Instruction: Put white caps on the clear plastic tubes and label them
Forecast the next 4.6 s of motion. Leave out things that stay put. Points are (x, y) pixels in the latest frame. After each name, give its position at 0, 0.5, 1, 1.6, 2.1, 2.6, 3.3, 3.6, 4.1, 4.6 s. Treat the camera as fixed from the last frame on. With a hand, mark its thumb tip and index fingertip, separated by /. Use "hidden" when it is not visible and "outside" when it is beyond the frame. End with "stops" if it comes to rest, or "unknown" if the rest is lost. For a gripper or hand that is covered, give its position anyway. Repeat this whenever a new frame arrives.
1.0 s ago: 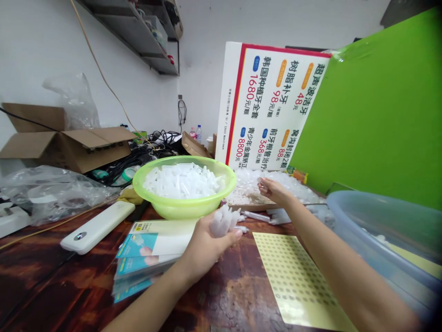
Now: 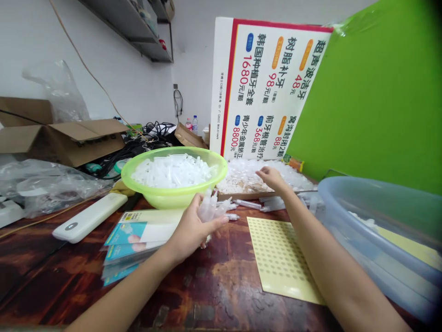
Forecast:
bunch of clear plastic tubes: (200, 205) (191, 199) (192, 202) (186, 205) (181, 200) (179, 199) (181, 199) (197, 218) (188, 200) (215, 238)
clear plastic tube: hidden (209, 193) (215, 195) (210, 203) (209, 201) (211, 202) (211, 212) (215, 204) (218, 206) (231, 211)
handful of small white caps: (260, 172) (237, 155) (230, 184) (224, 199) (225, 196) (227, 198) hidden hidden hidden hidden
right hand: (255, 171)/(255, 170) (236, 152)/(237, 158) (234, 180)/(236, 184) (222, 199)/(227, 206) (223, 203)/(223, 203) (226, 198)/(229, 207) (221, 214)/(216, 207) (224, 198)/(229, 214) (223, 207)/(228, 209) (240, 179)/(241, 193)

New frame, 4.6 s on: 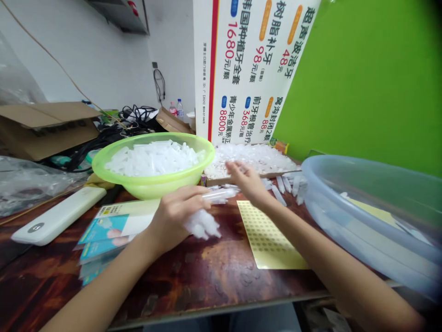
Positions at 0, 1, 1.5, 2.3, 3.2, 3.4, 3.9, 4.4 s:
bunch of clear plastic tubes: (202, 223) (213, 211) (188, 195) (190, 195) (189, 197) (194, 205) (197, 191) (223, 217)
left hand: (207, 210)/(211, 211) (223, 221)/(215, 196) (211, 198)/(209, 194) (212, 197)/(211, 194) (214, 198)/(213, 205) (212, 202)/(212, 201) (219, 190)/(219, 190) (217, 204)/(225, 192)
right hand: (227, 162)/(229, 176) (265, 160)/(266, 175) (223, 193)/(220, 187) (222, 196)/(214, 193) (226, 205)/(220, 202) (222, 195)/(232, 214) (230, 201)/(227, 201) (248, 169)/(246, 185)

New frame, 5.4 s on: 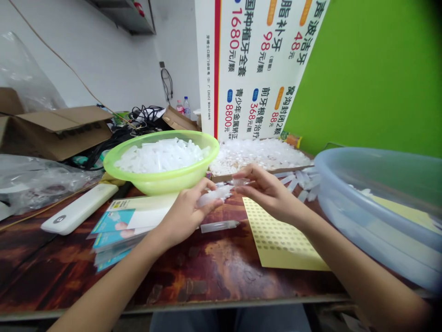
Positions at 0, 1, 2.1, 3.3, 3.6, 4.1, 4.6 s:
bunch of clear plastic tubes: (213, 196) (211, 203) (226, 227) (208, 196) (215, 199) (226, 204) (217, 200)
left hand: (223, 200)/(216, 197) (220, 200)/(222, 193) (226, 208)/(230, 198) (213, 190)/(207, 191) (219, 197)/(223, 199) (220, 206)/(220, 205) (216, 193)/(211, 204)
right hand: (238, 186)/(235, 182) (232, 197)/(229, 189) (226, 193)/(241, 211) (237, 183)/(232, 173) (235, 192)/(232, 185) (230, 190)/(242, 212) (229, 206)/(226, 197)

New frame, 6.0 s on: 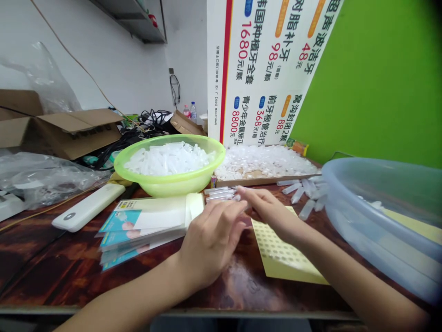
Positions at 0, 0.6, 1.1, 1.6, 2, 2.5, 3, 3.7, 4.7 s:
bunch of clear plastic tubes: (227, 218) (216, 207) (216, 207) (216, 207) (216, 207) (216, 207) hidden hidden hidden
purple and yellow candy roll: (213, 182) (213, 182) (213, 182) (212, 179) (216, 180) (226, 193) (234, 205) stops
left hand: (237, 225)/(247, 208) (271, 293)/(266, 287) (254, 258)/(262, 250) (243, 237)/(254, 239) (238, 228)/(247, 221) (229, 195)/(237, 193) (231, 200)/(243, 206) (233, 204)/(245, 213) (225, 206)/(226, 212)
right hand: (237, 186)/(249, 208) (238, 185)/(240, 188) (217, 177)/(216, 180) (216, 181)/(212, 177) (222, 177)/(223, 180) (233, 191)/(231, 189) (242, 194)/(242, 196) (242, 198)/(242, 196) (245, 197)/(242, 192)

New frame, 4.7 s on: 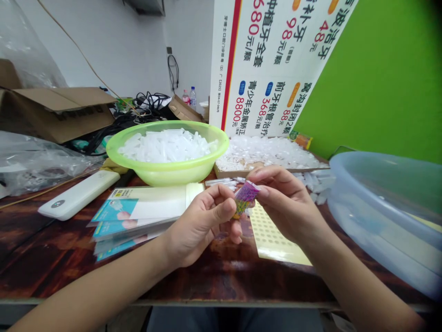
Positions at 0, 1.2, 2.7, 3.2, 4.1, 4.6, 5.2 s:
purple and yellow candy roll: (244, 197) (243, 195) (233, 200) (238, 197) stops
left hand: (239, 197)/(234, 204) (247, 210)/(243, 206) (244, 207)/(237, 200) (241, 208)/(237, 193) (240, 204)/(239, 193) (239, 206)/(241, 193) (247, 209)/(247, 195)
right hand: (258, 187)/(254, 182) (256, 189)/(258, 184) (245, 196)/(239, 192) (244, 192)/(252, 184) (247, 192)/(234, 188) (248, 195)/(237, 193) (250, 192)/(240, 193)

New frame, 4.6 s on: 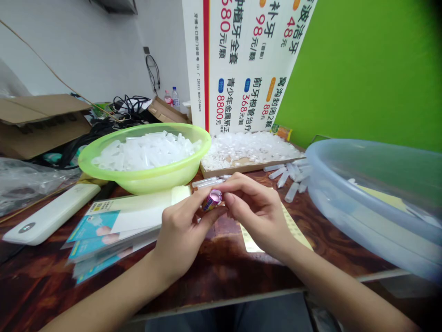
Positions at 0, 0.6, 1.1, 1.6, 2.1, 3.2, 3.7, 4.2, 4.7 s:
purple and yellow candy roll: (212, 200) (213, 199) (214, 199) (214, 202) (216, 204) (216, 213) (215, 232) (216, 209) (213, 222)
left hand: (219, 206)/(221, 193) (227, 208)/(227, 194) (226, 211)/(227, 196) (225, 209)/(228, 196) (228, 212)/(229, 201) (207, 217)/(220, 210) (214, 220)/(207, 221) (225, 215)/(218, 206) (212, 210)/(220, 223)
right hand: (224, 195)/(213, 194) (225, 192)/(216, 194) (224, 193)/(221, 196) (224, 198)/(226, 205) (228, 199)/(227, 206) (223, 214)/(224, 218) (232, 226)/(236, 231) (230, 213)/(222, 217) (246, 215)/(244, 220)

